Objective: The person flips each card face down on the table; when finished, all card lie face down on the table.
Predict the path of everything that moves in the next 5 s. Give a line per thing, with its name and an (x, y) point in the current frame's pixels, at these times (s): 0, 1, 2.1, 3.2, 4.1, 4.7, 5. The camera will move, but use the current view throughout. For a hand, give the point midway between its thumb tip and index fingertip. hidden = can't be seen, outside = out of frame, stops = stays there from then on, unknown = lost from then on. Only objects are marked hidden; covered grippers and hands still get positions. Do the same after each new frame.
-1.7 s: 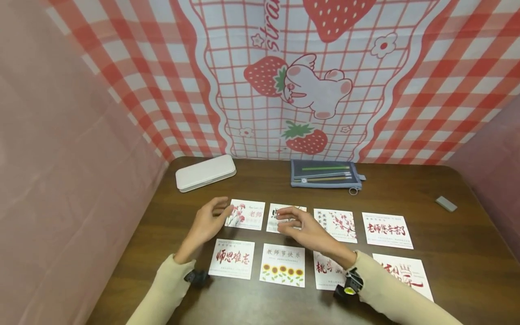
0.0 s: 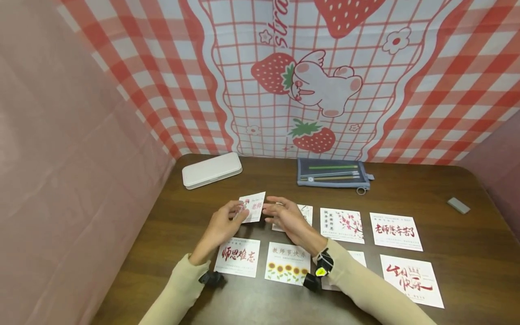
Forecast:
left hand: (246, 206) (240, 198) (231, 209) (233, 213) (261, 210) (279, 216) (281, 217)
right hand: (267, 204) (255, 204) (265, 207) (265, 208) (299, 203) (312, 212) (314, 214)

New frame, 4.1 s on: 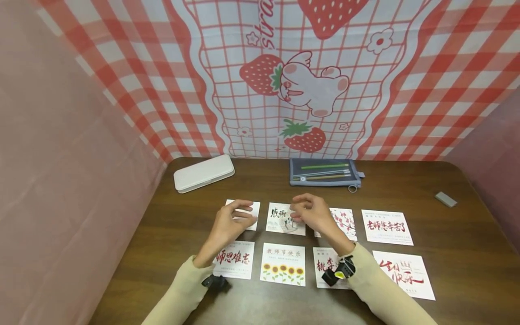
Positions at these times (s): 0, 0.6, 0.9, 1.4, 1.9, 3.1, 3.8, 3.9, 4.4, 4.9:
left hand: (254, 212) (272, 216) (274, 217) (276, 217) (276, 217) (288, 215) (288, 209) (286, 209) (278, 207) (270, 212)
right hand: (292, 203) (305, 211) (307, 213) (306, 216) (307, 217) (303, 211) (294, 213) (295, 213) (299, 212) (306, 213)

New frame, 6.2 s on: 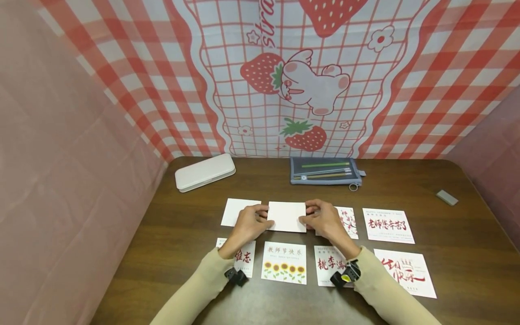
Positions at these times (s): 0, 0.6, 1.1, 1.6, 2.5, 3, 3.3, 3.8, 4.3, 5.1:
left hand: (271, 215) (272, 215) (290, 213) (313, 215) (326, 219) (326, 221) (326, 221) (328, 220) (332, 216) (328, 207)
right hand: (302, 212) (306, 212) (322, 211) (337, 212) (351, 218) (349, 220) (351, 218) (355, 212) (352, 208) (334, 212)

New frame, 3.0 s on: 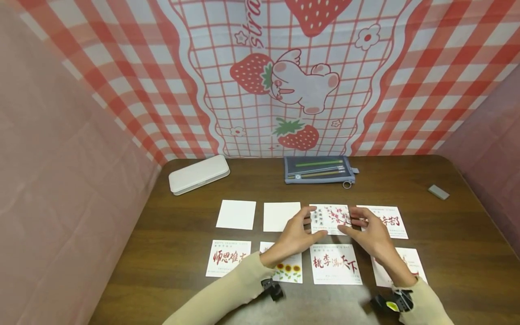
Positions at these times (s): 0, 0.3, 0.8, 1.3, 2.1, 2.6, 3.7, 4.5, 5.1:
white card with plum blossoms: (331, 219) (331, 219) (331, 216) (329, 213) (325, 213) (329, 209) (331, 215) stops
left hand: (320, 219) (320, 219) (322, 219) (326, 214) (321, 206) (315, 205) (313, 212) (316, 208) (349, 212)
right hand: (343, 217) (345, 216) (349, 210) (346, 205) (328, 210) (337, 208) (346, 211) (349, 212) (375, 213)

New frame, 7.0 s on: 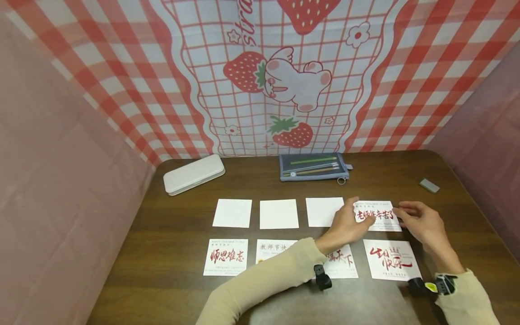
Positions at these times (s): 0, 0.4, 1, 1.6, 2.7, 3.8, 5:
left hand: (365, 206) (367, 208) (370, 200) (374, 201) (359, 199) (360, 201) (325, 206)

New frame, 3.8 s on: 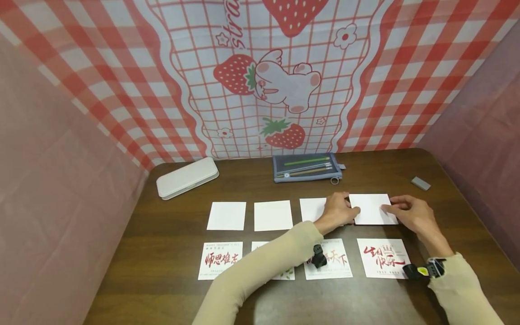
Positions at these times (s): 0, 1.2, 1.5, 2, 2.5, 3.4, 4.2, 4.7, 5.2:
left hand: (353, 201) (318, 206) (288, 210) (239, 220) (209, 233) (202, 248) (207, 248) (210, 249) (222, 252)
right hand: (388, 203) (343, 209) (317, 216) (284, 229) (256, 245) (245, 242) (243, 242) (242, 239) (230, 248)

